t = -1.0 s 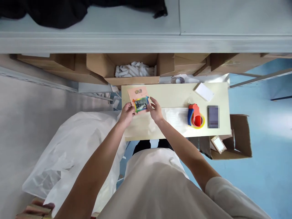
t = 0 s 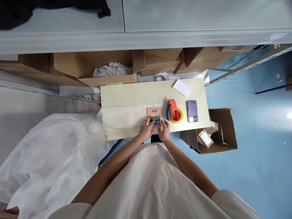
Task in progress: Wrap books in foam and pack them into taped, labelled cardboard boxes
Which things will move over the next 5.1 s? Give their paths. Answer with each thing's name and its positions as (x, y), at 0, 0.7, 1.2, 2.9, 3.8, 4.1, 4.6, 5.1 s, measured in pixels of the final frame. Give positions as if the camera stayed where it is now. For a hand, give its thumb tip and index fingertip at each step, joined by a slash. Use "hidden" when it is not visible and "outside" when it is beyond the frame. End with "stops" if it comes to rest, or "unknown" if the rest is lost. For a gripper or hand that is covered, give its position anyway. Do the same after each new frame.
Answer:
small pink book: (154, 116) (153, 117) (158, 115) (152, 118) (147, 117) (151, 115) (152, 116) (141, 116)
white foam sheet: (135, 120) (133, 121) (134, 121) (135, 118) (138, 120) (142, 118) (145, 118) (141, 117)
left hand: (152, 130)/(154, 121) (151, 131)/(153, 122) (159, 121)/(162, 121) (147, 125)/(148, 118) (144, 122)/(146, 121) (146, 123)/(147, 117) (150, 124)/(151, 121) (138, 122)/(138, 120)

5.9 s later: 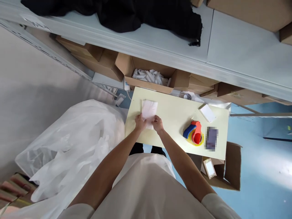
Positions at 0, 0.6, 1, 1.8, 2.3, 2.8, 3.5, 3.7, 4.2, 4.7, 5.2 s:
small pink book: (149, 111) (142, 100) stops
white foam sheet: (149, 113) (142, 101) stops
cardboard box with white label: hidden hidden hidden outside outside outside outside outside outside (171, 188) (176, 148)
left hand: (146, 120)/(142, 113) (139, 112)/(137, 105) (146, 124)/(145, 118) outside/(97, 214) outside outside outside outside outside (142, 196)/(135, 186) (163, 145)/(167, 139)
right hand: (152, 122)/(152, 116) (145, 112)/(148, 106) (152, 128)/(153, 124) (101, 217)/(99, 215) outside outside outside outside outside (201, 185)/(197, 175) (203, 159)/(200, 152)

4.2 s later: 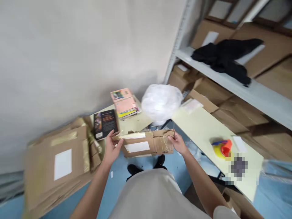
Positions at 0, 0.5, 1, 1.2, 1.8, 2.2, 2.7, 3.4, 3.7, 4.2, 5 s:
cardboard box with white label: (144, 143) (213, 136) (221, 122) (218, 118) (214, 119) (216, 119) (215, 121) (217, 120) (215, 121) (213, 121) (215, 123)
left hand: (123, 140)/(116, 132) (199, 124)/(199, 115) (215, 113)/(217, 114) (212, 111)/(212, 114) (210, 119)/(211, 123) (207, 111)/(204, 110) (202, 114)/(204, 112) (206, 113)/(206, 112) (203, 113)/(205, 111) (202, 114)/(203, 110) (207, 126)/(212, 116)
right hand: (168, 137)/(167, 135) (233, 147)/(230, 145) (238, 136)/(235, 136) (231, 132)/(229, 134) (225, 130)/(230, 131) (230, 129)/(233, 126) (229, 129)/(231, 130) (232, 133)/(226, 131) (224, 129)/(236, 125) (223, 129)/(222, 123) (220, 131)/(226, 127)

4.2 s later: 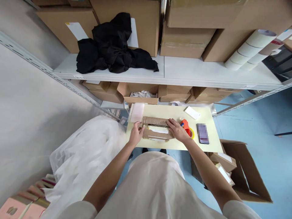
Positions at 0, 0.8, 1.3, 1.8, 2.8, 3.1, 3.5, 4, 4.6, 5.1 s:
cardboard box with white label: (156, 128) (160, 129) (159, 130) (160, 133) (163, 135) (161, 135) (159, 137) stops
orange and blue tape dispenser: (187, 128) (187, 128) (187, 128) (187, 128) (189, 125) (169, 121) (167, 128) stops
left hand: (143, 128)/(142, 121) (156, 137)/(153, 122) (156, 138)/(152, 123) (156, 140)/(155, 127) (161, 143)/(158, 130) (160, 143)/(158, 131) (154, 120)/(158, 122) (149, 123)/(150, 119) (148, 127)/(149, 128) (148, 131)/(148, 125)
right hand: (169, 128)/(166, 121) (169, 131)/(171, 121) (167, 132)/(169, 122) (167, 135)/(170, 126) (192, 130)/(192, 132) (177, 121)/(179, 127) (172, 126)/(175, 131) (171, 126)/(175, 131) (168, 128)/(173, 132) (169, 126)/(171, 131)

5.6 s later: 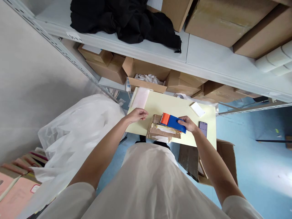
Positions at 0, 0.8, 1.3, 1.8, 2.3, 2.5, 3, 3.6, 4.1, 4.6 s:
cardboard box with white label: (163, 130) (163, 130) (165, 129) (167, 127) (172, 127) (173, 126) (171, 124) (172, 124) (169, 125) (167, 126)
orange and blue tape dispenser: (173, 123) (175, 125) (172, 125) (173, 126) (184, 128) (198, 130) (192, 130) (198, 134) (190, 131) (195, 131)
left hand: (149, 116)/(148, 115) (140, 120)/(139, 119) unknown
right hand: (178, 121)/(182, 126) (176, 123)/(184, 128) (171, 125)/(178, 128) (173, 124)/(179, 129) (186, 128)/(191, 131) (198, 130)/(204, 133) (193, 130)/(198, 132) (201, 134)/(203, 137) (187, 129)/(190, 130) (184, 129)/(185, 130)

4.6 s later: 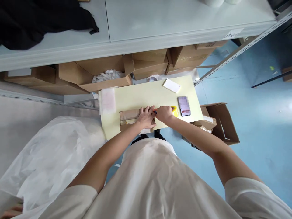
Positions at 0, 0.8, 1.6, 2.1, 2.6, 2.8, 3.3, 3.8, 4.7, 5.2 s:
cardboard box with white label: (136, 120) (135, 121) (136, 121) (138, 115) (139, 115) (138, 115) (139, 111) (139, 110) (136, 111) (138, 114)
orange and blue tape dispenser: (168, 113) (167, 108) (161, 111) stops
left hand: (155, 125)/(156, 115) (140, 117)/(133, 103) unknown
right hand: (157, 115)/(159, 114) (164, 110)/(168, 110) (149, 122)/(149, 109) (150, 104)/(152, 104) (157, 119)/(157, 107) (158, 124)/(153, 113) (148, 101)/(153, 100) (153, 109)/(154, 96) (148, 114)/(144, 117) (148, 123)/(150, 105)

